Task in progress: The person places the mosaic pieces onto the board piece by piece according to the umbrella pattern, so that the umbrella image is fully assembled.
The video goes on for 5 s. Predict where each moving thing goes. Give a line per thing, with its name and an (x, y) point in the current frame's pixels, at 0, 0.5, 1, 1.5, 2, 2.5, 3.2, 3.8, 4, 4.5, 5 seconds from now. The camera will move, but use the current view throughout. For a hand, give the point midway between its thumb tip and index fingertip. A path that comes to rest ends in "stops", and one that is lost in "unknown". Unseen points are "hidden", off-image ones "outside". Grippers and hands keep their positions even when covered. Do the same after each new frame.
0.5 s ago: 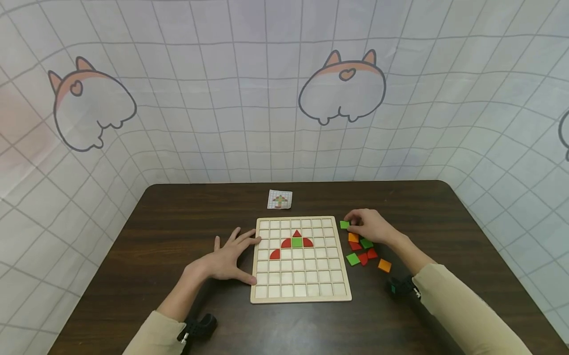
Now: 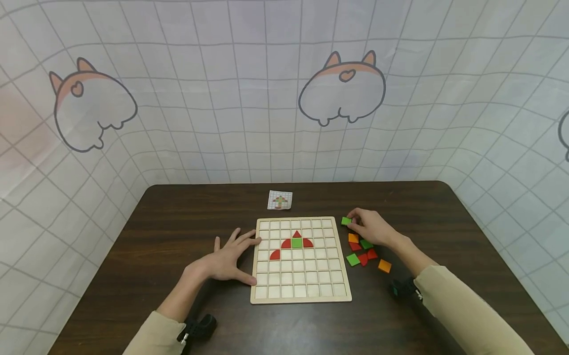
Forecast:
green square tile: (346, 221) (341, 220) (326, 228) (310, 240) (296, 248) (289, 254) stops
right hand: (344, 220) (339, 219) (325, 227) (310, 239) (297, 246) (289, 250) (290, 250) (328, 233) (341, 230) (351, 230) (353, 230)

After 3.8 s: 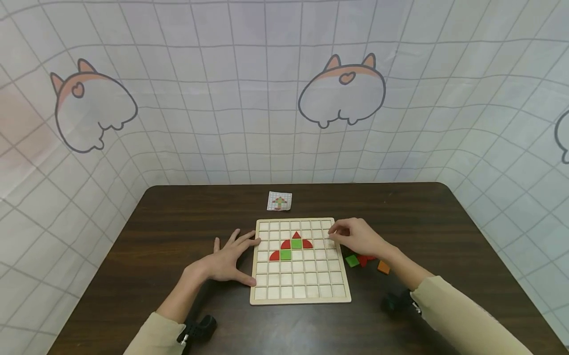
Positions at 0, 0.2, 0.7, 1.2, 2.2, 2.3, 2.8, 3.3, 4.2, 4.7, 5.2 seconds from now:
orange square tile: (352, 240) (352, 240) (352, 237) (352, 232) (352, 227) (351, 227) (336, 228) (322, 238) (303, 250) (299, 252) (298, 253)
right hand: (327, 234) (340, 232) (350, 232) (352, 232) (352, 228) (351, 226) (337, 227) (323, 237) (304, 249) stops

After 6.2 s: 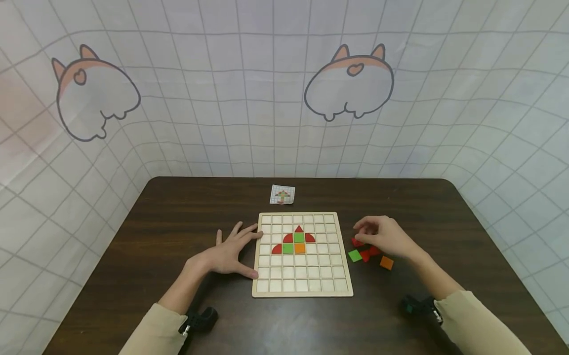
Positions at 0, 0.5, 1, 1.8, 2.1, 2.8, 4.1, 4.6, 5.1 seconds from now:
green square tile: (367, 239) (367, 239) (366, 234) (361, 229) (353, 228) (332, 237) (311, 248) stops
right hand: (351, 233) (366, 235) (363, 231) (360, 228) (352, 227) (332, 235) (311, 246) (326, 237) (346, 232)

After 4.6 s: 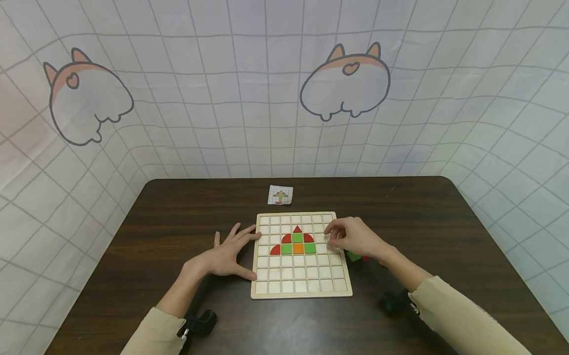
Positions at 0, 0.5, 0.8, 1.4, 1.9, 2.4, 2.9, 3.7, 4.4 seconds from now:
red quarter-circle tile: (356, 242) (356, 242) (355, 242) (355, 233) (354, 232) (352, 232) (344, 235) (326, 244) (321, 248)
right hand: (324, 238) (345, 231) (351, 235) (351, 232) (351, 232) (349, 231) (340, 235) (323, 244) (319, 248)

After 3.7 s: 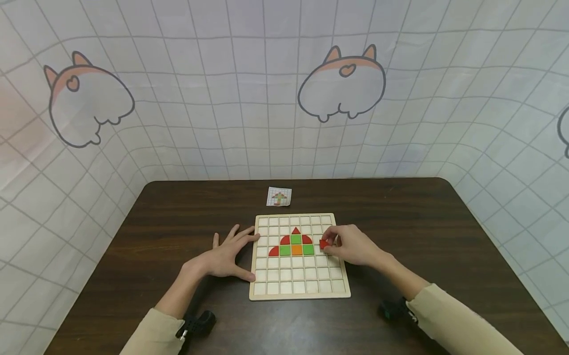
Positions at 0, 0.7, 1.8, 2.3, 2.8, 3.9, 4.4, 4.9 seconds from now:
green square tile: (352, 256) (352, 256) (352, 256) (351, 257) (349, 242) (345, 237) (324, 251) (309, 256)
right hand: (321, 244) (318, 248) (344, 239) (347, 248) (348, 238) (343, 237) (324, 250) (309, 255)

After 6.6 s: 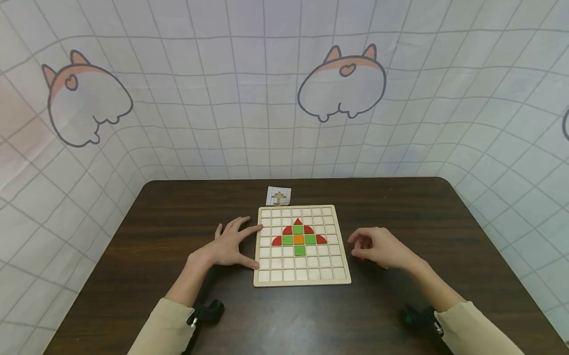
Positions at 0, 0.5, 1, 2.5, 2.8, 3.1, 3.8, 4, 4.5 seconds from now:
orange square tile: (384, 261) (384, 261) (383, 261) (360, 248) (349, 246) (340, 249) (314, 257) (309, 259) (303, 261)
right hand: (348, 246) (369, 250) (378, 260) (359, 248) (346, 247) (338, 249) (313, 257) (308, 258) (302, 259)

